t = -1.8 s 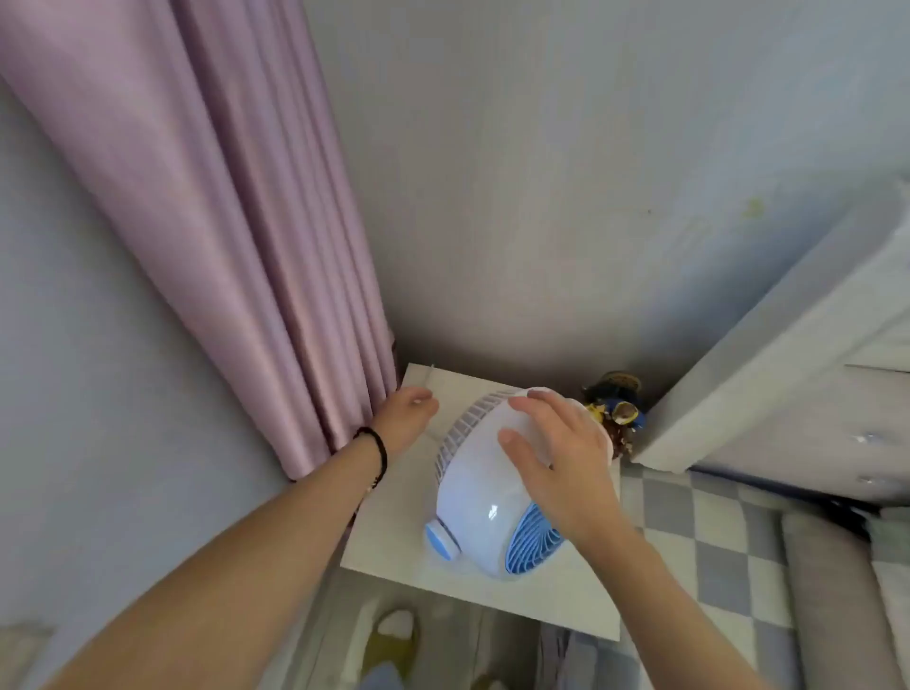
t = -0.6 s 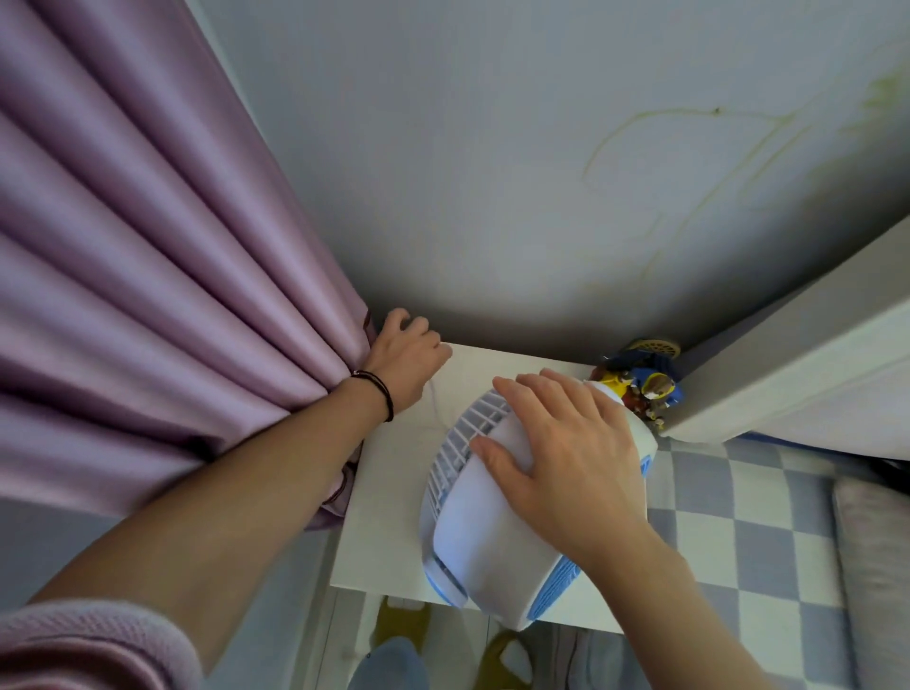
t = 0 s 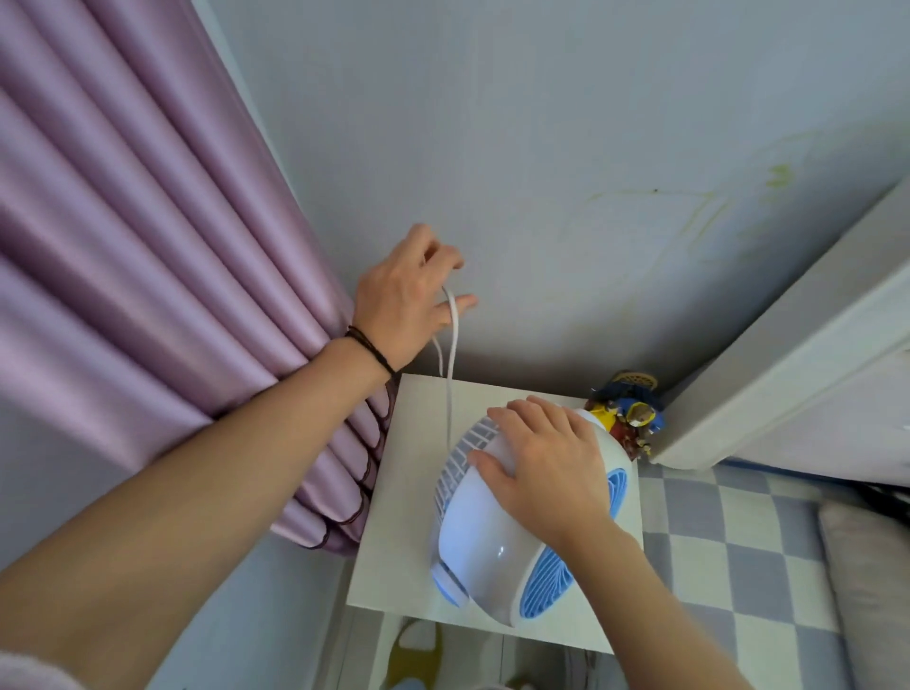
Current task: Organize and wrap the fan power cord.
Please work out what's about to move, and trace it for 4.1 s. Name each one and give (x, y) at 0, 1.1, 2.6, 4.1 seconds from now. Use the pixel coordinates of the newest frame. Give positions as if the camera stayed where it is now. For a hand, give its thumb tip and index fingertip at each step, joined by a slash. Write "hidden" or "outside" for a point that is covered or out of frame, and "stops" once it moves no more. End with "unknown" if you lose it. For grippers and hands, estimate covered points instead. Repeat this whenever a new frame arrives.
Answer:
white power cord: (451, 320) (473, 275) (587, 141) (530, 326)
left hand: (471, 302)/(453, 273) (468, 237)/(483, 261) (492, 328)/(509, 351) (342, 16)/(410, 23)
right hand: (475, 446)/(487, 415) (534, 259)/(527, 261) outside (729, 51)/(690, 67)

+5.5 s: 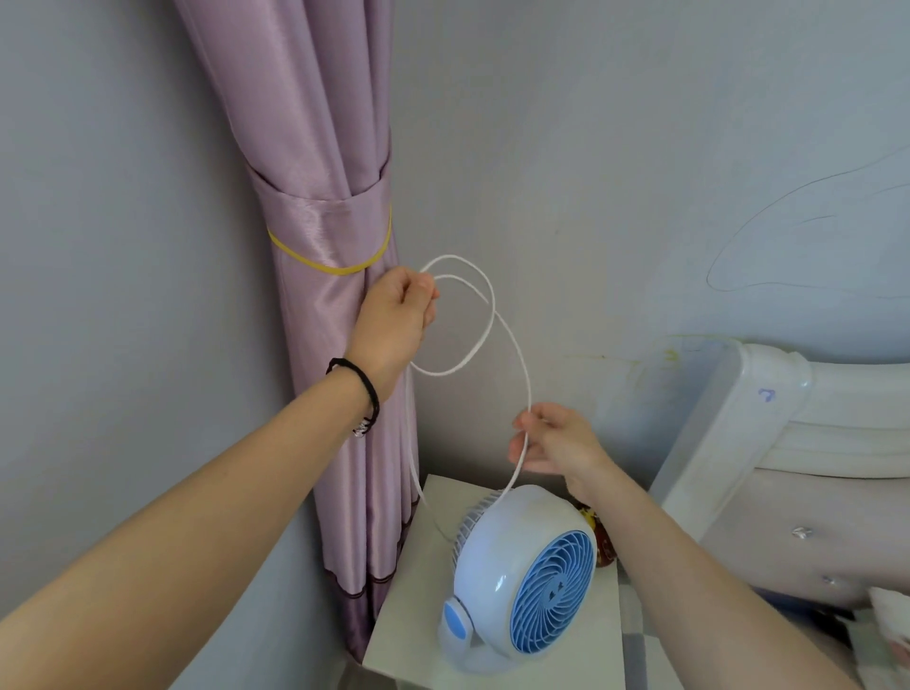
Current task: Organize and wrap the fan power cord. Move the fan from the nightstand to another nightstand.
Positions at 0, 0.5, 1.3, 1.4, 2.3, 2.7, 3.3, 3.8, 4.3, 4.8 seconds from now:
white power cord: (462, 320) (472, 340) (490, 371) (499, 379) (514, 386) (503, 407) (463, 457) (475, 469) (483, 463) (449, 484)
left hand: (424, 274)/(431, 294) (470, 300)/(469, 318) (502, 342)/(502, 361) (512, 340)/(520, 367) (476, 318)/(487, 348) (474, 331)/(493, 364) (450, 402)/(456, 413) (474, 511)/(475, 466) (457, 457)/(457, 463) (429, 449)/(425, 468)
right hand: (524, 417)/(515, 425) (499, 368)/(478, 368) (567, 351)/(572, 350) (549, 347)/(550, 347) (542, 386)/(520, 397) (527, 406)/(512, 422) (466, 485)/(462, 490) (484, 447)/(468, 438) (505, 448)/(492, 428) (479, 464)/(492, 453)

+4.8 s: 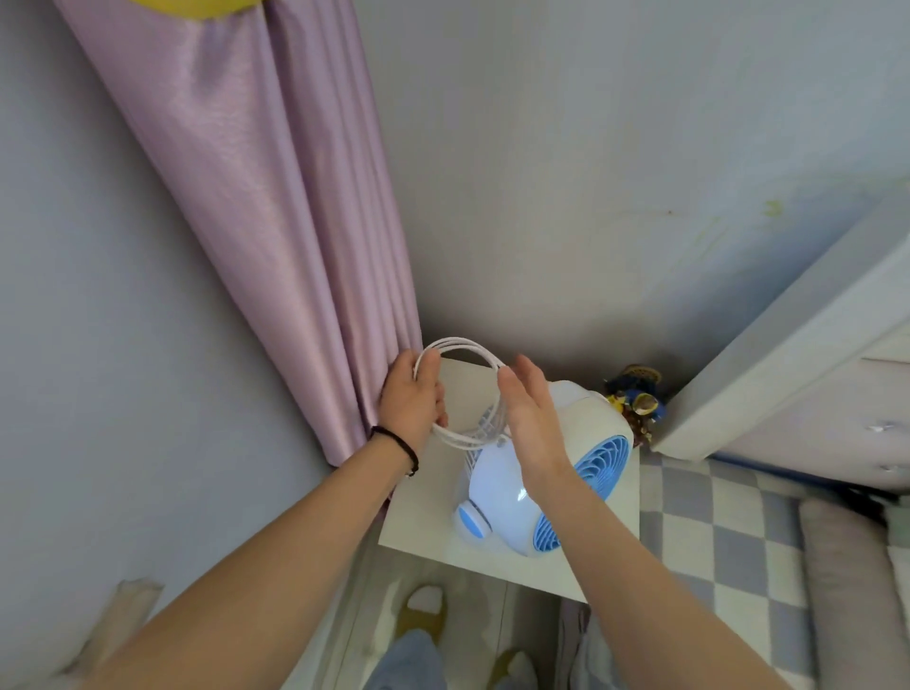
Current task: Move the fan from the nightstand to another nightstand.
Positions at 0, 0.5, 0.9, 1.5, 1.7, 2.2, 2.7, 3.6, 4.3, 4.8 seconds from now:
white and blue desk fan: (547, 469) (547, 469) (547, 469) (547, 469) (547, 469) (547, 469) (547, 464) (539, 491) (721, 466) outside
white power cord: (461, 391) (429, 415) (396, 520) (422, 557) (445, 557) (437, 549) (433, 554) hidden hidden outside
left hand: (433, 348)/(429, 373) (408, 391)/(408, 405) (365, 497)/(375, 520) (393, 534)/(399, 552) (425, 545)/(429, 552) (432, 534)/(436, 534) (486, 524)/(468, 517) (465, 536)/(442, 526) (535, 545)/(506, 477) outside/(883, 680)
right hand: (500, 368)/(515, 349) (645, 421)/(651, 401) (637, 476)/(638, 459) (613, 496)/(613, 481) (622, 503)/(622, 487) (609, 511)/(601, 494) (606, 530)/(601, 512) (571, 564)/(571, 552) (731, 618)/(707, 564) outside

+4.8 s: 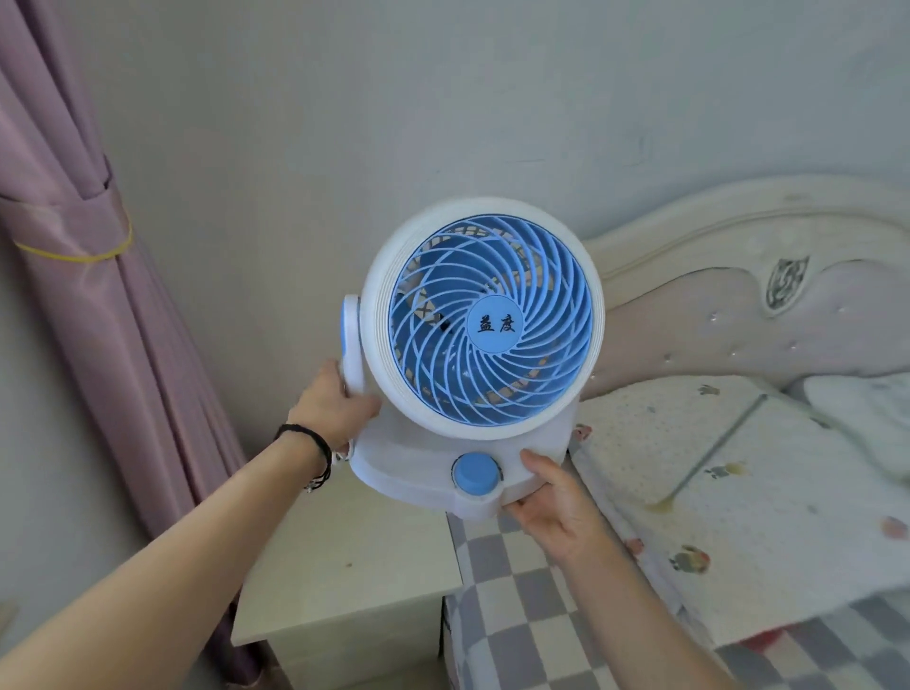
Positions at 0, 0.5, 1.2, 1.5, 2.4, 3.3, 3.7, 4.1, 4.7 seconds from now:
white and blue desk fan: (476, 346) (625, 322) outside hidden hidden hidden hidden hidden hidden
white power cord: (343, 452) (460, 373) (705, 525) outside hidden hidden hidden hidden hidden
left hand: (376, 404)/(363, 387) (519, 407)/(491, 357) (797, 605)/(758, 544) outside unknown
right hand: (513, 455)/(505, 430) (646, 467)/(648, 444) outside unknown

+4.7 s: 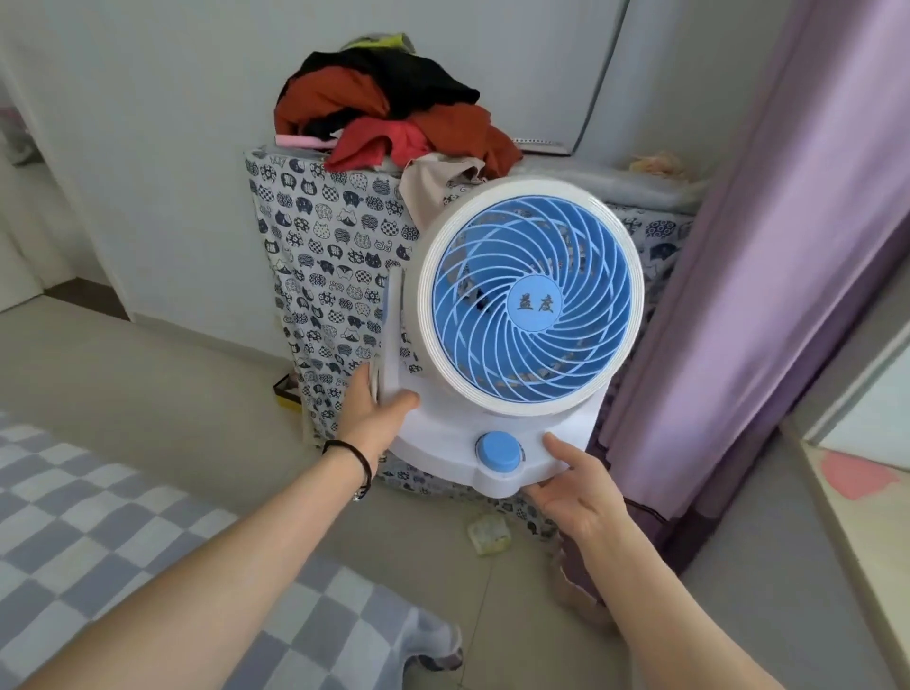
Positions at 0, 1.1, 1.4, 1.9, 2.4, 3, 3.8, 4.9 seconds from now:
white and blue desk fan: (518, 333) (328, 234) (264, 221) (165, 206) (76, 196) outside outside outside
white power cord: (374, 380) (261, 291) (202, 273) (119, 254) (22, 235) outside outside outside
left hand: (416, 393)/(398, 365) (295, 289)/(271, 285) (233, 276)/(216, 261) (154, 250)/(131, 248) (57, 232)/(35, 231) outside outside outside
right hand: (531, 438)/(525, 423) (368, 284)/(362, 281) (309, 270)/(305, 264) (220, 249)/(216, 245) (132, 236)/(128, 240) (38, 216)/(34, 216) outside outside

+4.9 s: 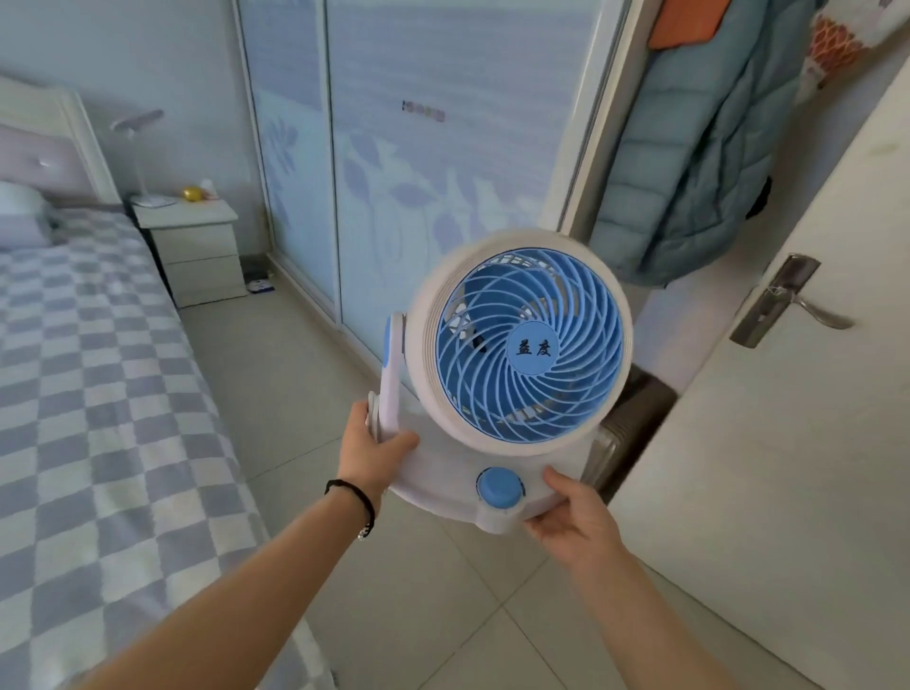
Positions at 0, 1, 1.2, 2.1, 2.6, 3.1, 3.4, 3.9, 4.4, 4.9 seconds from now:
white and blue desk fan: (510, 374) (342, 229) (326, 214) (261, 166) (243, 157) (231, 146) (212, 143) (190, 133) (197, 145) (193, 151)
white power cord: (373, 415) (265, 256) (257, 239) (212, 181) (195, 167) (192, 154) (174, 151) (150, 139) (155, 150) (149, 153)
left hand: (418, 433)/(397, 412) (296, 264)/(281, 255) (285, 247)/(272, 236) (235, 186)/(221, 178) (215, 175)/(205, 164) (211, 158)/(199, 152) (192, 155)/(181, 149) (166, 145)/(158, 136) (169, 152)/(161, 152) (164, 158)/(157, 153)
right hand: (530, 470)/(535, 458) (366, 279)/(364, 276) (350, 259)/(349, 260) (285, 201)/(285, 201) (263, 187)/(263, 187) (251, 171)/(250, 173) (232, 167)/(233, 171) (211, 153)/(214, 157) (221, 148)/(216, 144) (210, 151)/(208, 149)

